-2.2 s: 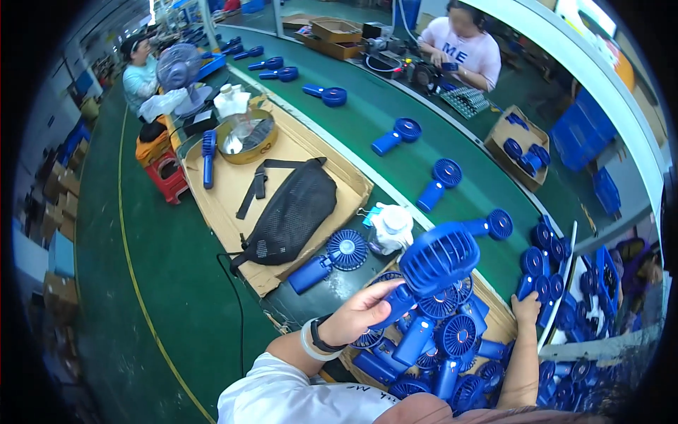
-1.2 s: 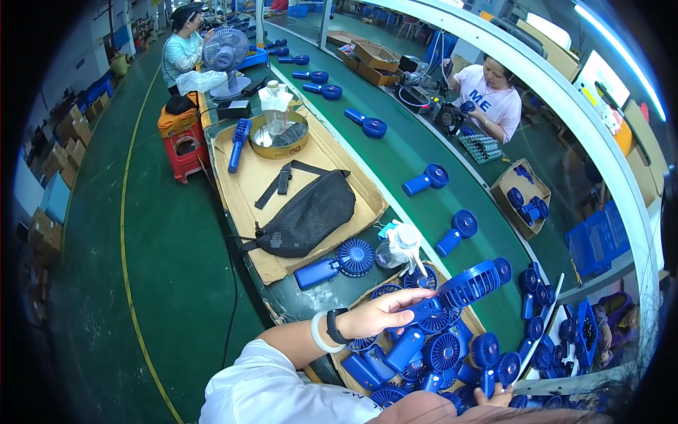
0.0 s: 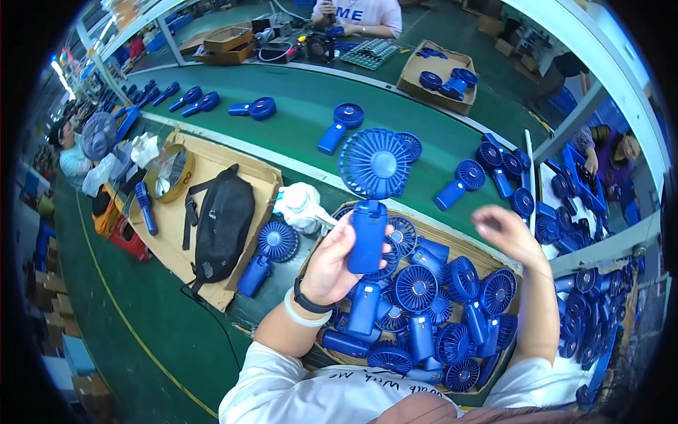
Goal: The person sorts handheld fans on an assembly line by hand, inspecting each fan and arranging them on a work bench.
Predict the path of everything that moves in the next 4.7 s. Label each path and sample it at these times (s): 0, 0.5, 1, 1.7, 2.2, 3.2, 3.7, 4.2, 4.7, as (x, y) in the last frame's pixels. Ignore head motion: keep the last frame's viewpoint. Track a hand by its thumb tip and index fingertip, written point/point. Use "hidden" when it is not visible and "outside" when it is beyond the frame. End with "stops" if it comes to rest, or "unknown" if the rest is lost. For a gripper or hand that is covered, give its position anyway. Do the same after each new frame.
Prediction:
blue handheld fan: (372, 196) (370, 195) (365, 192) (385, 203) (380, 209) (375, 218) (383, 219) (364, 210) (355, 216)
blue handheld fan: (405, 152) (413, 163) (439, 174) (455, 188) (447, 223) (508, 222) (476, 213) (449, 210) (423, 202)
blue handheld fan: (461, 182) (461, 182) (461, 182) (485, 196) (478, 220) (477, 231) stops
left hand: (347, 226)/(369, 211) (342, 223)/(368, 212) (388, 256)/(375, 210) (371, 235)/(395, 223) (393, 269)/(382, 214) (380, 253)/(372, 212) (381, 253)/(375, 215) (393, 276)/(375, 223) (389, 276)/(389, 234)
right hand: (477, 231)/(475, 219) (398, 199)/(404, 178) (442, 215)/(442, 193) (471, 217)/(484, 207) (467, 260)/(480, 244) (491, 273)/(476, 210) (492, 233)/(446, 212) (443, 240)/(446, 215) (430, 235)/(437, 208)

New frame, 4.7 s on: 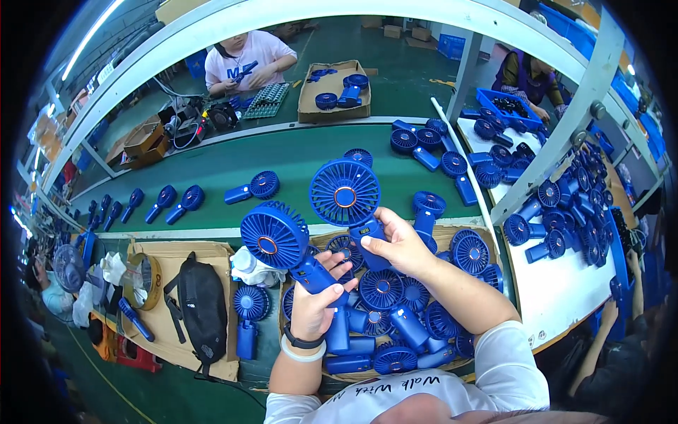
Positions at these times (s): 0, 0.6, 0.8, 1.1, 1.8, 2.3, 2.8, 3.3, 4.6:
blue handheld fan: (291, 252) (287, 258) (289, 260) (289, 263) (292, 256) (297, 265) (370, 261) (419, 255) hidden
blue handheld fan: (354, 212) (318, 235) (323, 239) (321, 239) (320, 231) (327, 240) (380, 228) (448, 257) hidden
blue handheld fan: (427, 215) (436, 206) (414, 197) (407, 155) (379, 216) (383, 217) (369, 203) (462, 262) hidden
blue handheld fan: hidden hidden hidden hidden hidden hidden (331, 291) (331, 291) (337, 279)
left hand: (341, 288)/(328, 254) (324, 313)/(323, 254) (330, 316)/(323, 255) (330, 316)/(328, 256) (336, 305)/(326, 250) (349, 311)/(338, 256) (397, 319)/(378, 264) (429, 346)/(396, 287) (373, 311)/(346, 280)
right hand: (362, 238)/(360, 212) (405, 214)/(416, 213) (415, 220)/(416, 201) (403, 222)/(410, 171) (381, 245)/(382, 217) (381, 248)/(384, 216) (387, 310)/(379, 255) (491, 280)/(435, 266) (493, 296)/(493, 287)

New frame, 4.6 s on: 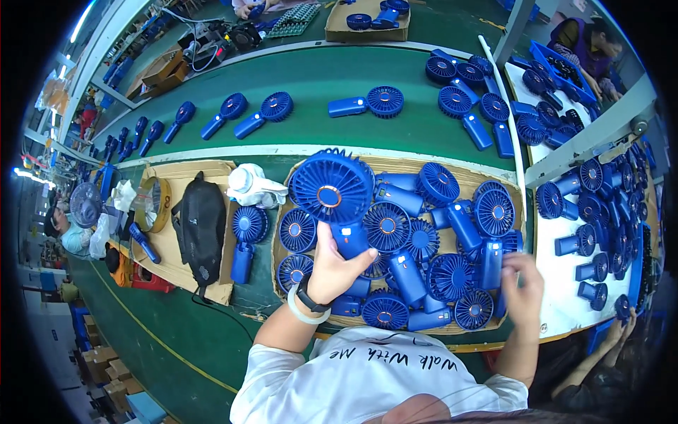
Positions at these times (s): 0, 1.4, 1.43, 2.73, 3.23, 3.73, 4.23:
blue handheld fan: (339, 209) (341, 210) (340, 210) (343, 221) (305, 221) (312, 216) (316, 216)
blue handheld fan: hidden (413, 213) (413, 213) (381, 215) (334, 209) (338, 209) (343, 211)
blue handheld fan: (448, 201) (448, 201) (448, 201) (448, 201) (432, 196) (440, 201) (426, 210)
left hand: (370, 253)/(348, 212) (354, 242)/(344, 211) (353, 242)/(342, 210) (361, 282)/(385, 219) (327, 277)/(352, 220) (330, 270)/(356, 223) (335, 271)/(357, 221)
right hand: (509, 271)/(511, 262) (416, 248)/(419, 217) (415, 245)/(419, 216) (395, 268)/(400, 232) (436, 220)/(441, 201) (460, 228)/(429, 214) (419, 243)/(421, 220)

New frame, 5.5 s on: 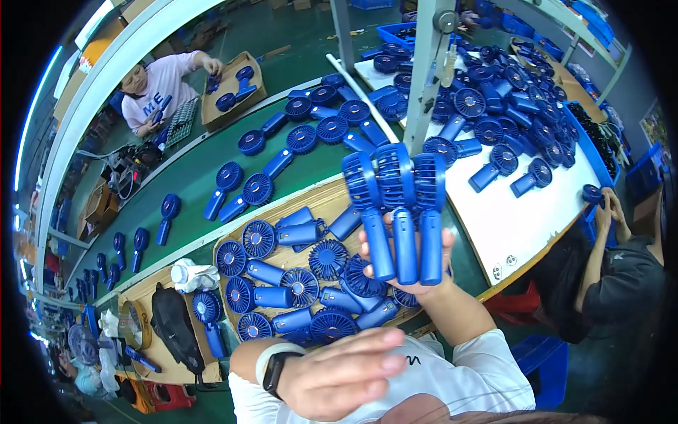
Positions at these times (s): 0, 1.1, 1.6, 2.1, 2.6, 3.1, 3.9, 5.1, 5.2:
blue handheld fan: (369, 210) (512, 178) (507, 189) (508, 189) hidden hidden hidden hidden hidden
blue handheld fan: (399, 208) (526, 171) (522, 182) (515, 173) hidden hidden hidden hidden hidden
blue handheld fan: (429, 213) (538, 166) (535, 169) hidden hidden hidden hidden hidden hidden
blue handheld fan: (249, 196) (249, 196) (275, 186) (245, 234) (258, 264) (253, 261) (255, 258) (245, 269) (244, 269)
blue handheld fan: (224, 188) (224, 188) (224, 188) (224, 188) (224, 188) (282, 154) (336, 171) (320, 195) (317, 190)
left hand: (367, 392)/(379, 390) (248, 209)/(247, 193) (258, 201)/(260, 187) (239, 267)/(260, 252) (274, 284)/(270, 263) (265, 278)/(262, 261) (268, 277)/(259, 256) (280, 286)/(272, 275) (278, 286)/(270, 274)
right hand: (454, 232)/(387, 216) (518, 197)/(538, 183) (511, 206)/(527, 188) (460, 172)/(462, 144) (274, 203)/(267, 186) (261, 190)/(261, 169) (282, 225)/(269, 211) (276, 226)/(272, 218) (275, 221)/(272, 213)

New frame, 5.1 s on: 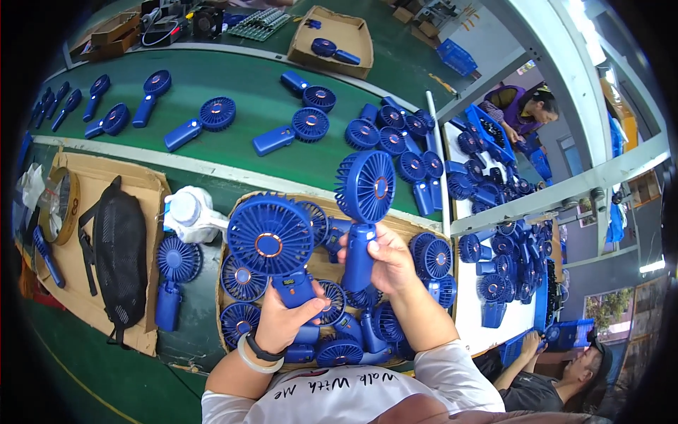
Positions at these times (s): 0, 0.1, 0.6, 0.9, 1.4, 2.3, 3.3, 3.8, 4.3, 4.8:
blue handheld fan: (280, 257) (278, 256) (268, 257) (272, 256) (265, 256) (261, 256) (270, 259) (265, 261) (270, 231) (314, 178)
blue handheld fan: (363, 212) (364, 207) (365, 112) (334, 48) stops
blue handheld fan: (293, 130) (293, 130) (293, 130) (308, 131) (341, 163) (342, 180) (348, 57) stops
blue handheld fan: (201, 122) (201, 122) (201, 122) (201, 122) (201, 122) (201, 122) (201, 122) (326, 119) (593, 185) (544, 170)
left hand: (323, 301)/(311, 282) (321, 301)/(310, 280) (314, 295)/(303, 279) (314, 294)/(301, 275) (311, 292)/(295, 274) (311, 291)/(297, 274) (317, 293)/(306, 279) (316, 290)/(303, 275) (329, 280)/(318, 261) (355, 231)/(338, 189)
right hand: (373, 244)/(353, 224) (374, 239)/(354, 218) (354, 108)/(353, 105) (291, 143)/(298, 135) (340, 205)/(337, 174) (344, 202)/(335, 189) (317, 154)/(334, 136) (308, 144)/(316, 134) (378, 188)/(374, 162) (378, 189)/(378, 165)

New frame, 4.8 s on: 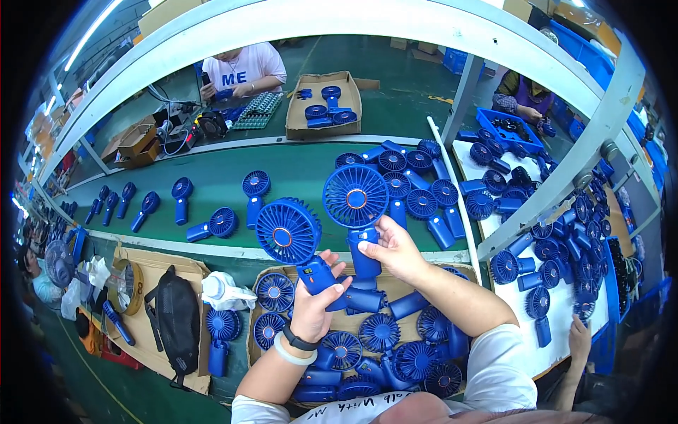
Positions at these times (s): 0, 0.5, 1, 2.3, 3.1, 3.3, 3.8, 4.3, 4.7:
blue handheld fan: (301, 250) (300, 253) (281, 250) (271, 270) (279, 274) (280, 273) (289, 275) (379, 258) (414, 273)
blue handheld fan: (359, 215) (349, 214) (301, 232) (298, 260) (303, 264) (304, 262) (316, 268) (423, 313) (509, 342)
blue handheld fan: (397, 196) (397, 196) (359, 206) (375, 214) (378, 225) (377, 224) (385, 227) (424, 247) (447, 257)
left hand: (342, 288)/(327, 254) (334, 288)/(318, 250) (283, 295)/(317, 244) (296, 320)/(316, 257) (310, 324)/(324, 272) (317, 323)/(323, 268) (327, 324)/(329, 262) (417, 363)/(410, 314) (345, 299)/(344, 277)
right hand: (360, 245)/(358, 223) (352, 244)/(352, 226) (350, 223)/(358, 196) (378, 258)/(374, 228) (373, 268)/(372, 242) (373, 271)/(371, 240) (380, 271)/(379, 242) (443, 305)/(385, 277) (496, 301)/(416, 275)

